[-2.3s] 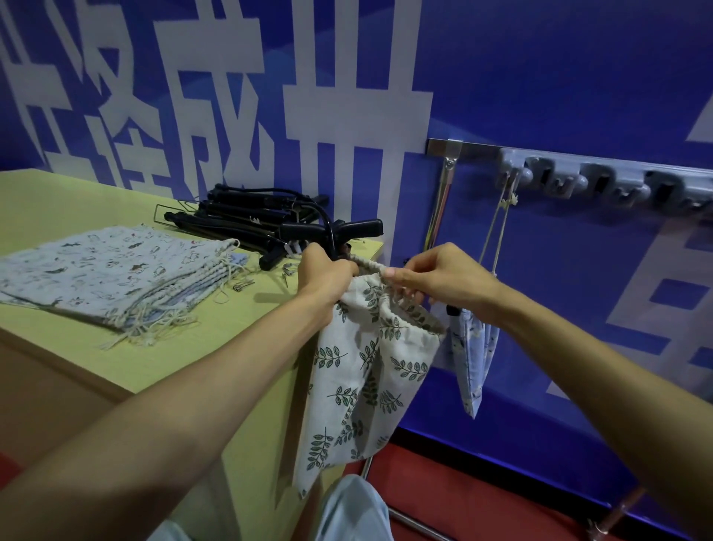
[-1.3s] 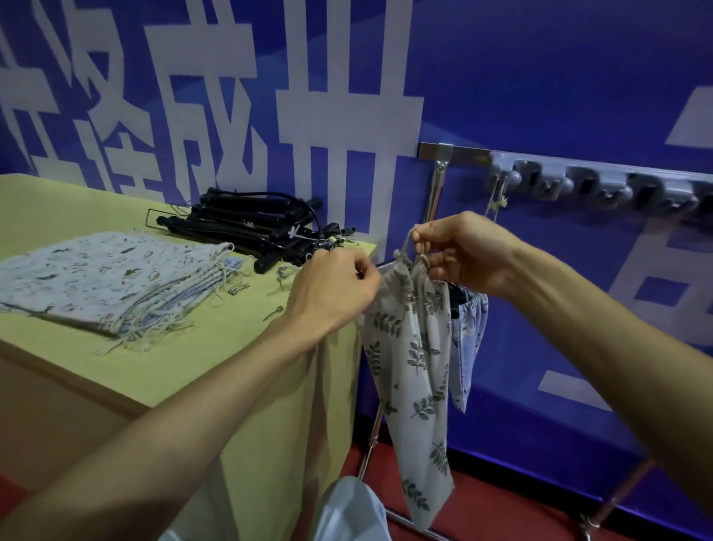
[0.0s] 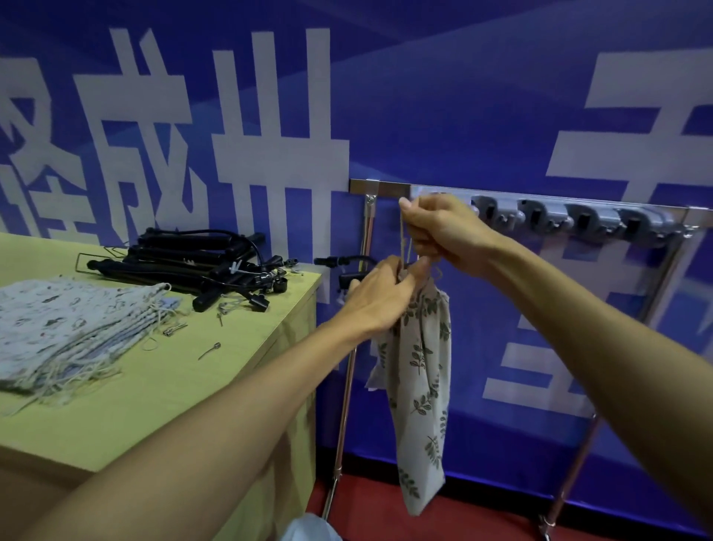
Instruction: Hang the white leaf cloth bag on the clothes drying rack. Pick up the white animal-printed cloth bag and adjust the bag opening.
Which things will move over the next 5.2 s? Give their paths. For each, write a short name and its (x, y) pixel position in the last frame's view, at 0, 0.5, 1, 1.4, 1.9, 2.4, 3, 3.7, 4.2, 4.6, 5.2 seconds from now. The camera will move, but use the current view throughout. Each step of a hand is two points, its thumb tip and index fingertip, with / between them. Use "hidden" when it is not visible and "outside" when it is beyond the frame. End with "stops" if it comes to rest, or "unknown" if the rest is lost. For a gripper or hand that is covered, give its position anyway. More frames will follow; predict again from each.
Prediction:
white leaf-print cloth bag: (420, 379) (469, 384) (510, 342) (464, 299) (467, 324) (450, 340) stops
black pump-like stand: (356, 278) (383, 271) (444, 272) (419, 261) (422, 276) hidden hidden hidden hidden hidden hidden
white animal-print cloth bag: (61, 321) (61, 321) (61, 321) (61, 321) (61, 321) (61, 321) (61, 321) outside outside outside (286, 256)
left hand: (428, 257)/(410, 283) (456, 267)/(461, 268) (492, 229)/(493, 235) (447, 212)/(454, 220) (449, 234)/(452, 240) (346, 251)/(354, 245) (119, 317)/(119, 319) (93, 316)/(95, 324) (60, 301)/(71, 310) (25, 158)/(44, 173) (294, 127)/(302, 136)
right hand: (399, 200)/(419, 223) (455, 198)/(467, 208) (506, 200)/(503, 195) (472, 202)/(469, 202) (470, 226)/(467, 223) (381, 240)/(379, 239) (200, 323)/(210, 328) (178, 330)/(192, 328) (177, 324)/(176, 330) (74, 242)/(82, 256) (299, 183)/(306, 181)

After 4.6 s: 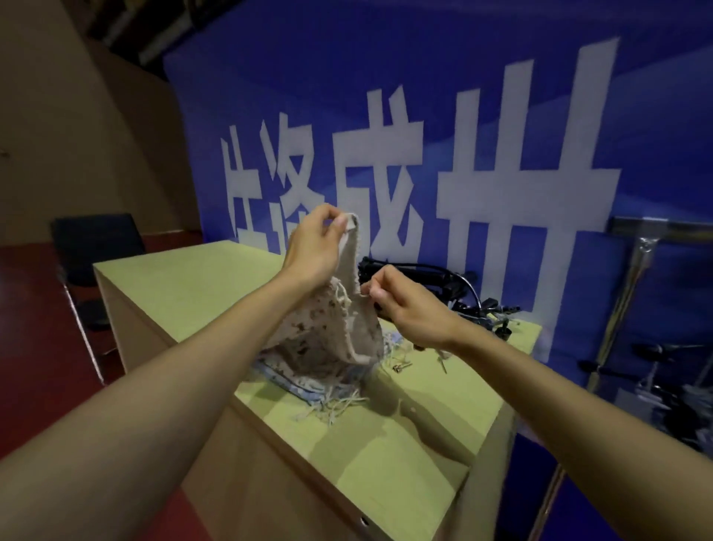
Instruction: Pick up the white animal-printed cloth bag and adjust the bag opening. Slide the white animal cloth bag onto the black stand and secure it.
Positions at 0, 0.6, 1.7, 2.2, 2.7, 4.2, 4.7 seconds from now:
white animal-print cloth bag: (323, 323) (544, 342) (519, 442) (443, 442) (469, 430) (477, 379) (513, 443)
black pump-like stand: (412, 276) (412, 276) (412, 276) (412, 276) (412, 272) (521, 209) outside
left hand: (343, 212)/(348, 223) (659, 170)/(667, 181) (553, 326)/(557, 344) (429, 319)/(432, 328) (410, 317)/(416, 321) (560, 190)/(551, 207) (652, 349)/(601, 347)
right hand: (366, 285)/(369, 298) (672, 247)/(686, 245) (633, 348)/(658, 358) (469, 293)/(479, 294) (438, 282)/(443, 270) (575, 301)/(583, 271) outside

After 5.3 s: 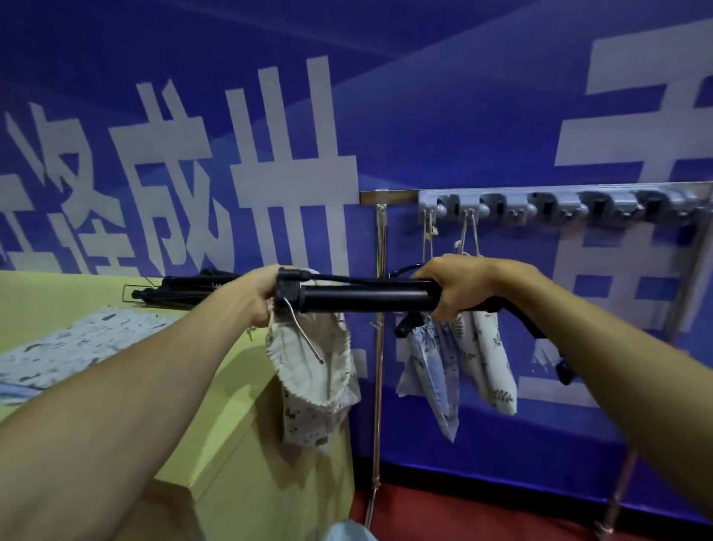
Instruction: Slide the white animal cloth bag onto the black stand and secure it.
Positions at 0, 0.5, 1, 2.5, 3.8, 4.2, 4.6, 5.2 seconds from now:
white animal-print cloth bag: (312, 374) (313, 364) (353, 358) (355, 395) (332, 371) (338, 375) (336, 385) (382, 414)
black pump-like stand: (390, 296) (402, 308) (411, 301) (339, 268) (286, 282) (294, 285) (302, 288) (331, 312)
left hand: (312, 280)/(312, 290) (337, 270)/(331, 285) (386, 274)/(387, 284) (358, 304)/(353, 297) (322, 312)/(297, 283) (330, 315)/(304, 287) (331, 320)/(307, 294) (343, 314)/(346, 337)
right hand: (438, 317)/(422, 304) (446, 317)/(430, 312) (434, 310)/(418, 292) (365, 314)/(375, 315) (359, 340)/(359, 326) (353, 328)/(354, 336) (348, 321)/(349, 320) (363, 282)/(367, 286)

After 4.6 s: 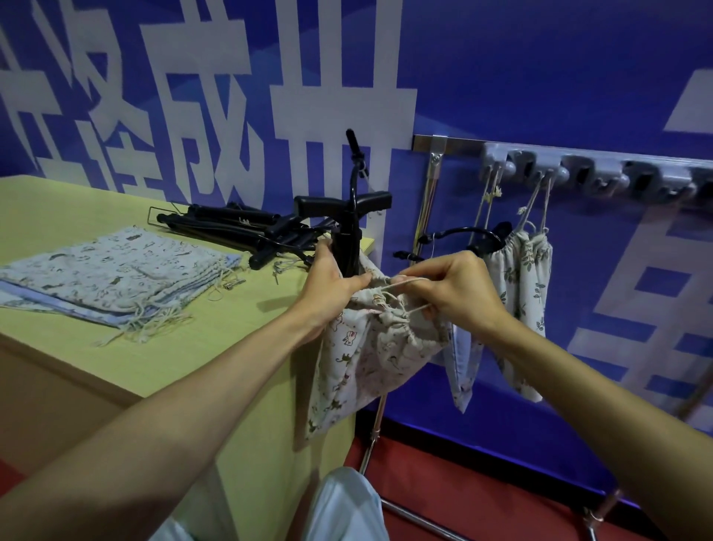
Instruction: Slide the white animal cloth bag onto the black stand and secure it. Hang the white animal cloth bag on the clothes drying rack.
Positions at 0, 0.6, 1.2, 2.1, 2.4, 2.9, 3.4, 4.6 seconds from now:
white animal-print cloth bag: (368, 346) (416, 385) (465, 386) (648, 383) (670, 355) (617, 291) (613, 307) hidden
black pump-like stand: (346, 234) (385, 269) (417, 255) (568, 254) (566, 259) (547, 243) (556, 257) hidden
left hand: (370, 276)/(346, 242) (385, 271)/(384, 296) (464, 266)/(468, 281) (615, 204)/(619, 218) (627, 207)/(638, 222) (575, 187)/(581, 199) (540, 200)/(553, 201) (187, 272)/(181, 270)
right hand: (394, 279)/(394, 278) (417, 239)/(423, 243) (491, 207)/(495, 216) (655, 180)/(657, 200) (674, 186)/(665, 190) (618, 175)/(621, 175) (627, 178)/(618, 175) (232, 277)/(237, 274)

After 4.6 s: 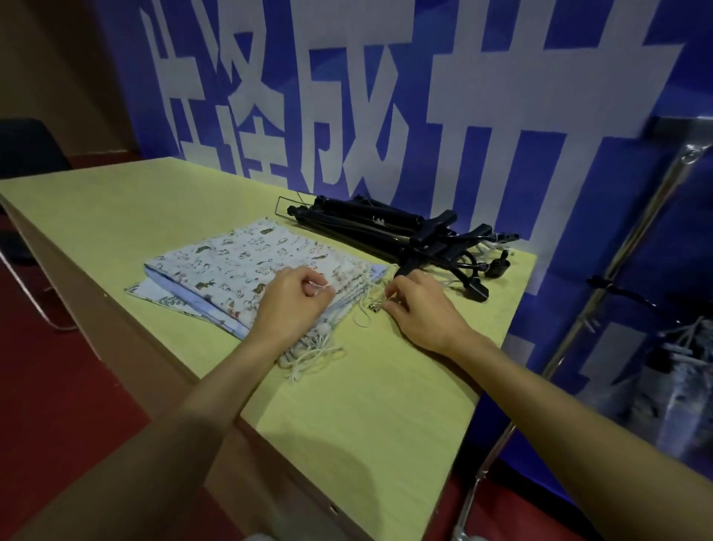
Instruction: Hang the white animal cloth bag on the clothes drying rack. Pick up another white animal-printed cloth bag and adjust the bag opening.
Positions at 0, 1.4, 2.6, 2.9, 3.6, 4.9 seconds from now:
white animal-print cloth bag: (245, 268) (264, 269) outside outside outside (698, 514)
left hand: (333, 287)/(326, 284) (272, 214)/(277, 219) unknown
right hand: (381, 298)/(384, 293) (368, 235)/(358, 243) unknown

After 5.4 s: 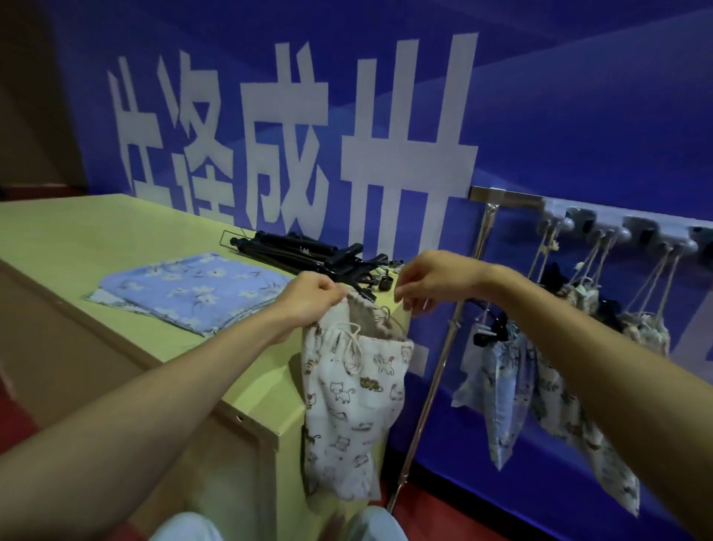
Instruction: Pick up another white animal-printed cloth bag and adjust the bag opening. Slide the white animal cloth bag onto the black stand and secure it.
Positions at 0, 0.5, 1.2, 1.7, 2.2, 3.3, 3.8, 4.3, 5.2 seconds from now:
white animal-print cloth bag: (351, 390) (341, 350) (338, 341) (346, 328) (384, 295) (399, 327) (393, 313) (403, 340) (452, 411)
black pump-like stand: (304, 248) (304, 248) (301, 243) (314, 183) (392, 142) (520, 255) (520, 296) (500, 295) (489, 260)
left hand: (345, 285)/(339, 303) (305, 267)/(301, 283) (305, 279)/(307, 288) (318, 235)/(315, 251) (387, 138)/(386, 176) (414, 213)/(427, 200) (397, 220)/(414, 209) (400, 282)/(448, 255) (483, 293)/(480, 272)
right hand: (395, 290)/(396, 301) (339, 242)/(340, 242) (321, 250)/(325, 244) (333, 195)/(341, 181) (423, 197)/(434, 184) (509, 286)/(498, 259) (523, 323)/(500, 302) (529, 312)/(513, 299) (500, 255)/(495, 236)

